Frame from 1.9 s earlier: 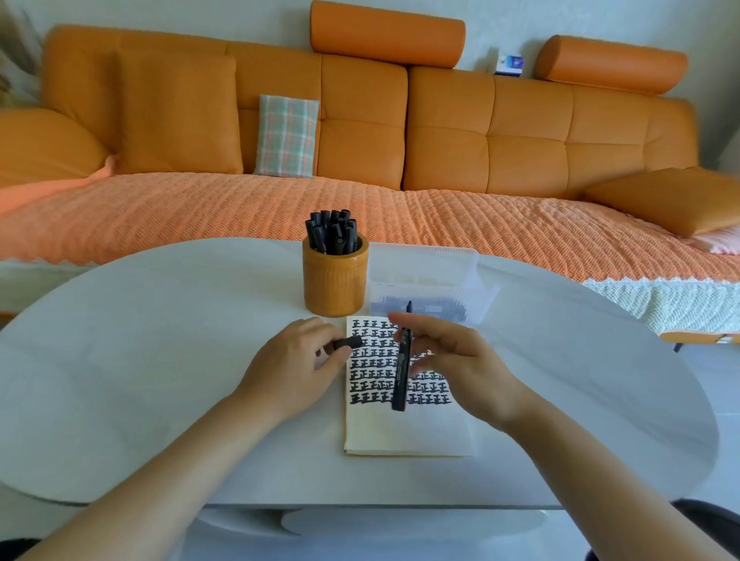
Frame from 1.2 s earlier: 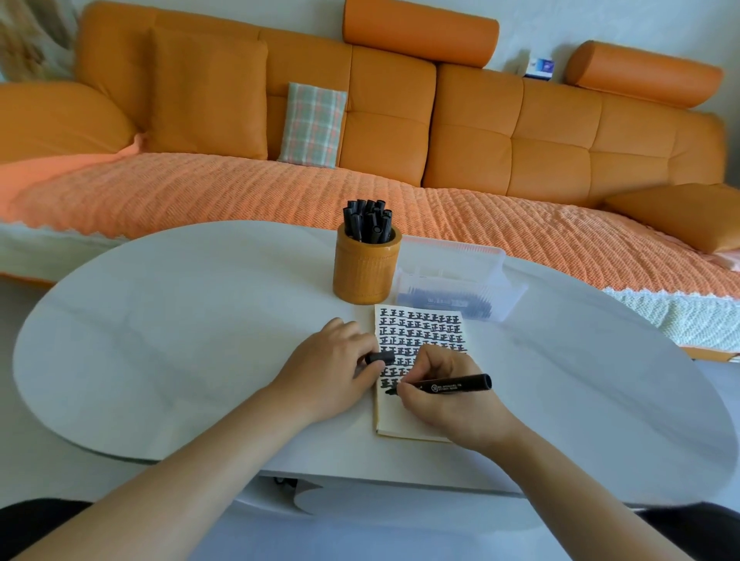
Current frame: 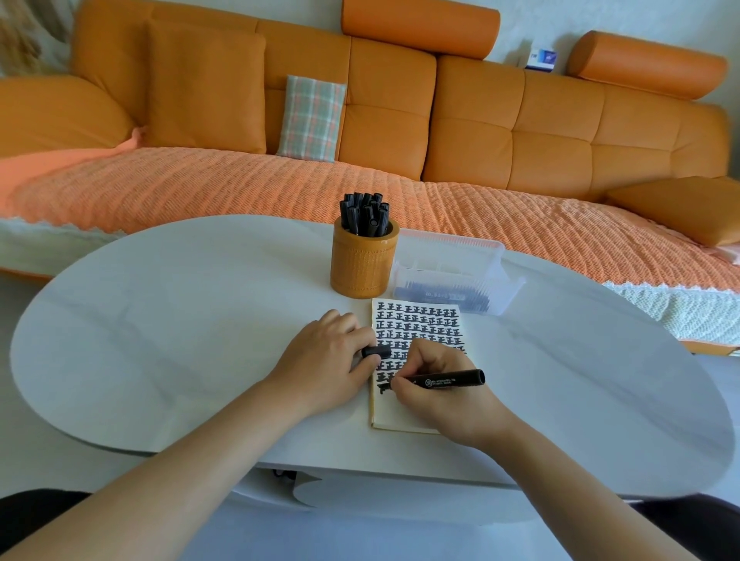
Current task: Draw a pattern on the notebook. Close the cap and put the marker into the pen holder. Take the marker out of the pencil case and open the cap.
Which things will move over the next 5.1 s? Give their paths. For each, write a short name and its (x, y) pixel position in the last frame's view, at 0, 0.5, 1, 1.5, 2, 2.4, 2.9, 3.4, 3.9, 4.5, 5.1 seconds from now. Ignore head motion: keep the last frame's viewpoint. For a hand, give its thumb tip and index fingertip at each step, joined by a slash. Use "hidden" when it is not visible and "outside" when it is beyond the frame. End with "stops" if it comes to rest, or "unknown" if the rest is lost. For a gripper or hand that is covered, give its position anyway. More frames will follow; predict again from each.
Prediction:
black marker: (437, 379) (436, 384) (455, 339) (436, 330) (423, 339) (412, 324) (393, 261) (405, 185) (390, 211) hidden hidden
black marker cap: (376, 352) (376, 351) (370, 335) (377, 320) (387, 332) (389, 320) (375, 253) hidden hidden hidden hidden
left hand: (381, 352)/(371, 347) (382, 353)/(372, 349) (373, 335)/(371, 336) (377, 325)/(383, 320) (386, 336)/(385, 330) (387, 321)/(389, 317) (374, 254)/(379, 226) (384, 226)/(351, 169) (387, 203)/(378, 167) (378, 196)/(374, 181) (377, 242)/(342, 196)
right hand: (396, 382)/(410, 388) (398, 391)/(413, 392) (436, 341)/(415, 308) (435, 329)/(427, 322) (420, 341)/(409, 328) (417, 322)/(413, 322) (396, 262)/(389, 263) (406, 181)/(412, 160) (395, 196)/(393, 197) (392, 225)/(377, 190) (448, 264)/(433, 269)

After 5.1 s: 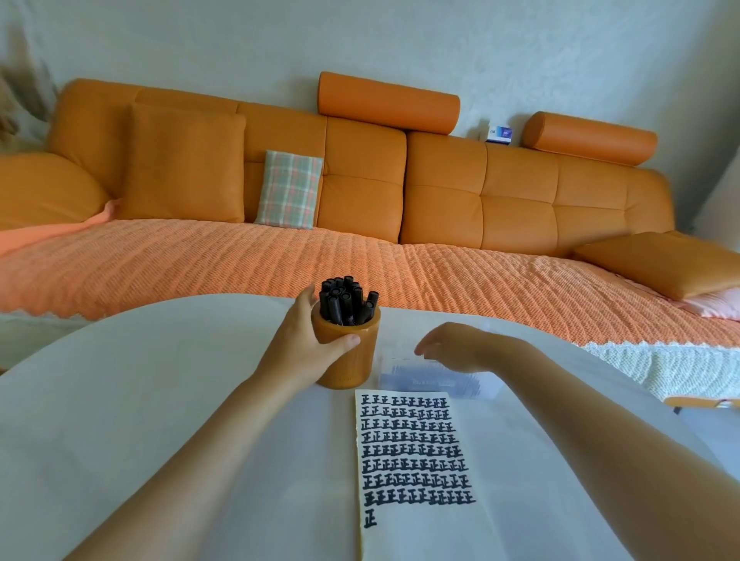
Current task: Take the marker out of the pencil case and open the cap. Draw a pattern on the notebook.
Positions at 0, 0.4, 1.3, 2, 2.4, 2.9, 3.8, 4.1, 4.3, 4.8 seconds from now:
black marker: hidden (421, 354) (424, 435) (423, 450) (415, 451) (423, 451) (452, 505) (449, 506) (446, 505) (442, 513)
black marker cap: hidden (406, 351) (378, 438) (403, 448) (402, 449) (390, 445) (352, 455) stops
left hand: (359, 332)/(320, 282) (364, 335)/(330, 294) (388, 441)/(395, 432) (417, 454)/(413, 451) (412, 452)/(418, 447) (398, 449)/(408, 441) (363, 453)/(351, 457) stops
right hand: (434, 347)/(419, 351) (430, 350)/(417, 360) (430, 449)/(439, 434) (421, 450)/(428, 460) (418, 455)/(417, 456) (408, 463)/(411, 436) (413, 500)/(408, 494) (399, 511)/(417, 517) (395, 512)/(415, 514) (399, 519)/(418, 523)

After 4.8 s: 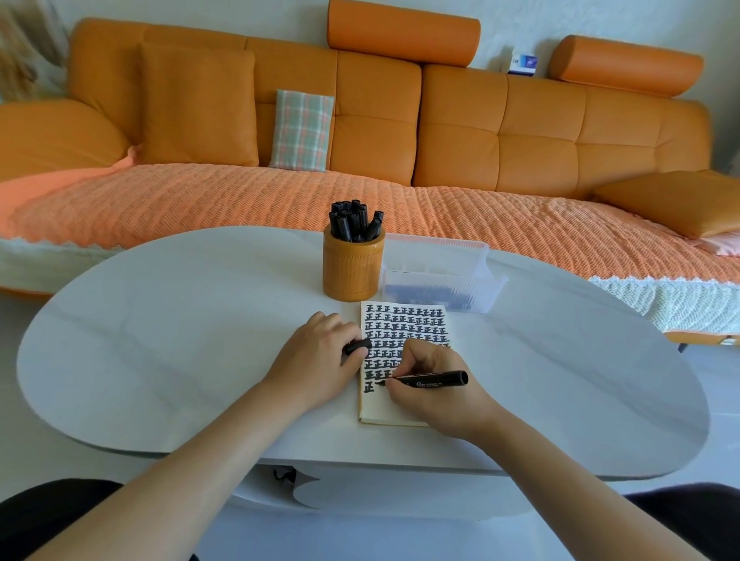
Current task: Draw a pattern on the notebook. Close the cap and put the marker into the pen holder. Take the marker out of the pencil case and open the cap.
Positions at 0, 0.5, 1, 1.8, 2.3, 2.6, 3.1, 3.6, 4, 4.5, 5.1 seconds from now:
black marker: (425, 379) (431, 376) (428, 381) (442, 332) (420, 336) (416, 332) (401, 335) (397, 285) (411, 197) (375, 213) hidden
black marker cap: (357, 345) (357, 344) (357, 345) (365, 325) (369, 325) (367, 327) (378, 333) (383, 278) hidden hidden hidden
left hand: (366, 343)/(357, 343) (365, 342)/(358, 343) (366, 343)/(358, 344) (369, 332)/(371, 318) (373, 331)/(374, 319) (371, 332)/(374, 320) (377, 334)/(380, 329) (380, 281)/(383, 265) (356, 225)/(326, 185) (349, 224)/(333, 191) (357, 236)/(330, 193)
right hand: (391, 384)/(406, 385) (393, 382)/(408, 383) (394, 391)/(409, 388) (439, 320)/(425, 318) (418, 339)/(409, 330) (418, 334)/(409, 326) (397, 335)/(391, 336) (405, 284)/(399, 294) (415, 192)/(413, 191) (377, 212)/(373, 209) (421, 252)/(408, 259)

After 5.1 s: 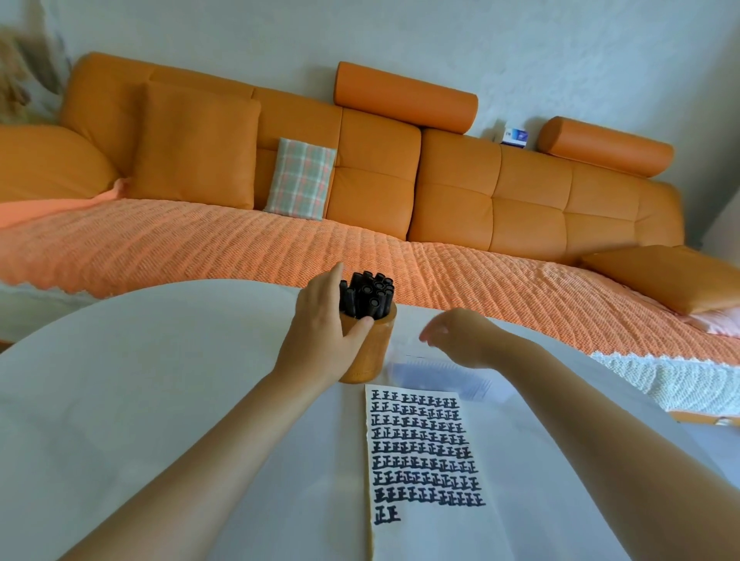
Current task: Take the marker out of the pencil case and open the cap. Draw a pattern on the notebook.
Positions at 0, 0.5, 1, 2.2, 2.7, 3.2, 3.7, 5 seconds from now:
black marker: hidden hidden (441, 318) (427, 445) (419, 446) (443, 432) (482, 460) (464, 511)
black marker cap: hidden hidden (418, 306) (402, 441) (397, 441) (381, 422) (369, 438) (369, 438)
left hand: (369, 315)/(341, 264) (358, 413)/(362, 402) (362, 409)/(363, 401) (416, 448)/(409, 439) (408, 444)/(412, 436) (385, 428)/(387, 412) (377, 438)/(370, 435) (373, 443)/(368, 434)
right hand: (436, 332)/(420, 337) (448, 352)/(429, 355) (446, 313)/(433, 317) (425, 447)/(416, 439) (423, 449)/(412, 440) (459, 436)/(436, 426) (446, 447)/(425, 453) (424, 515)/(439, 519)

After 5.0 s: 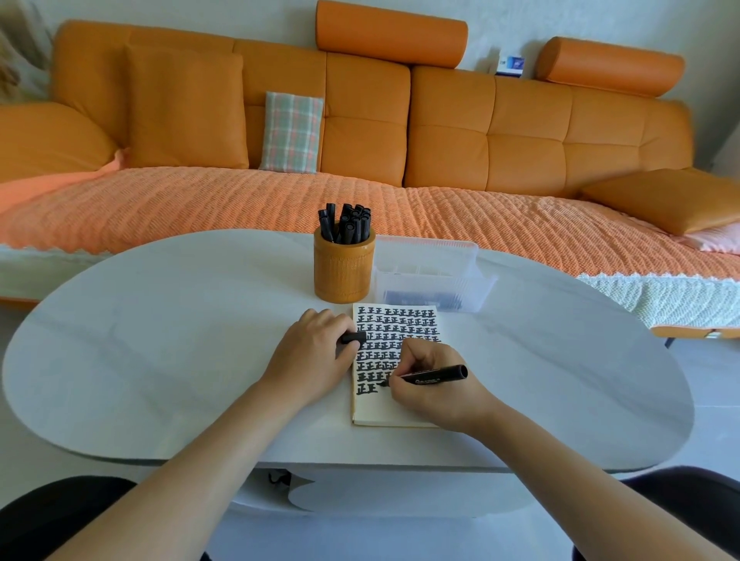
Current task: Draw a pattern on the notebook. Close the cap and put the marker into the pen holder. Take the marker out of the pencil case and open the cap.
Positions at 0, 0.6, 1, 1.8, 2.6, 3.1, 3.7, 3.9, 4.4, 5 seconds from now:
black marker: (425, 376) (429, 374) (426, 378) (428, 327) (406, 337) (401, 326) (402, 232) (393, 199) (359, 212) (365, 225)
black marker cap: (353, 337) (353, 337) (352, 337) (361, 320) (372, 331) (379, 322) hidden hidden hidden hidden
left hand: (356, 339)/(353, 334) (357, 338)/(353, 334) (356, 339)/(352, 336) (362, 327)/(362, 313) (374, 334)/(379, 326) (373, 326)/(377, 319) (325, 260)/(309, 236) (333, 259)/(311, 234) stops
right hand: (394, 381)/(406, 383) (394, 380)/(406, 381) (390, 383)/(403, 386) (437, 313)/(410, 307) (404, 348)/(398, 329) (402, 328)/(400, 341) (399, 227)/(398, 226) (393, 199)/(394, 190) (365, 202)/(358, 213) (364, 204)/(369, 227)

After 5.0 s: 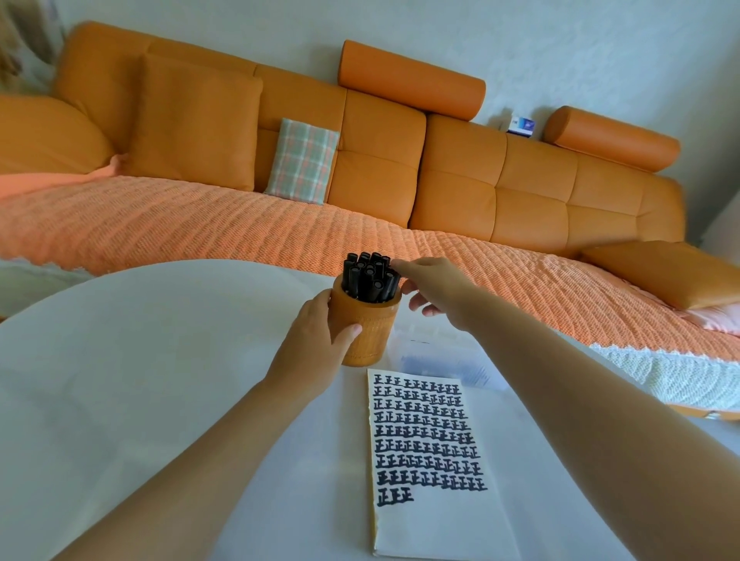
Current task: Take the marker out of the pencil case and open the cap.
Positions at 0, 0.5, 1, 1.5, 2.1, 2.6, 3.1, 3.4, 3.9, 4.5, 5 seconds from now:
black marker: hidden hidden (462, 311) (447, 386) (441, 418) (440, 421) (436, 416) (434, 415) (431, 416) (465, 406) (511, 464)
black marker cap: hidden hidden (444, 272) (404, 397) (410, 412) (418, 416) (420, 413) (416, 412) (416, 412) (394, 390) (371, 411)
left hand: (358, 318)/(334, 286) (357, 321)/(335, 291) (374, 337)/(364, 328) (415, 406)/(421, 392) (422, 418)/(426, 407) (427, 422)/(430, 417) (431, 419)/(433, 411) (427, 420)/(428, 407) (425, 417)/(429, 408) (394, 394)/(398, 384) (377, 414)/(374, 413)
right hand: (395, 259)/(395, 283) (431, 337)/(427, 343) (454, 298)/(445, 298) (454, 390)/(454, 379) (439, 423)/(425, 410) (439, 424)/(438, 425) (439, 420)/(435, 423) (435, 416)/(431, 421) (433, 417)/(424, 414) (481, 415)/(462, 416) (469, 448)/(451, 452)

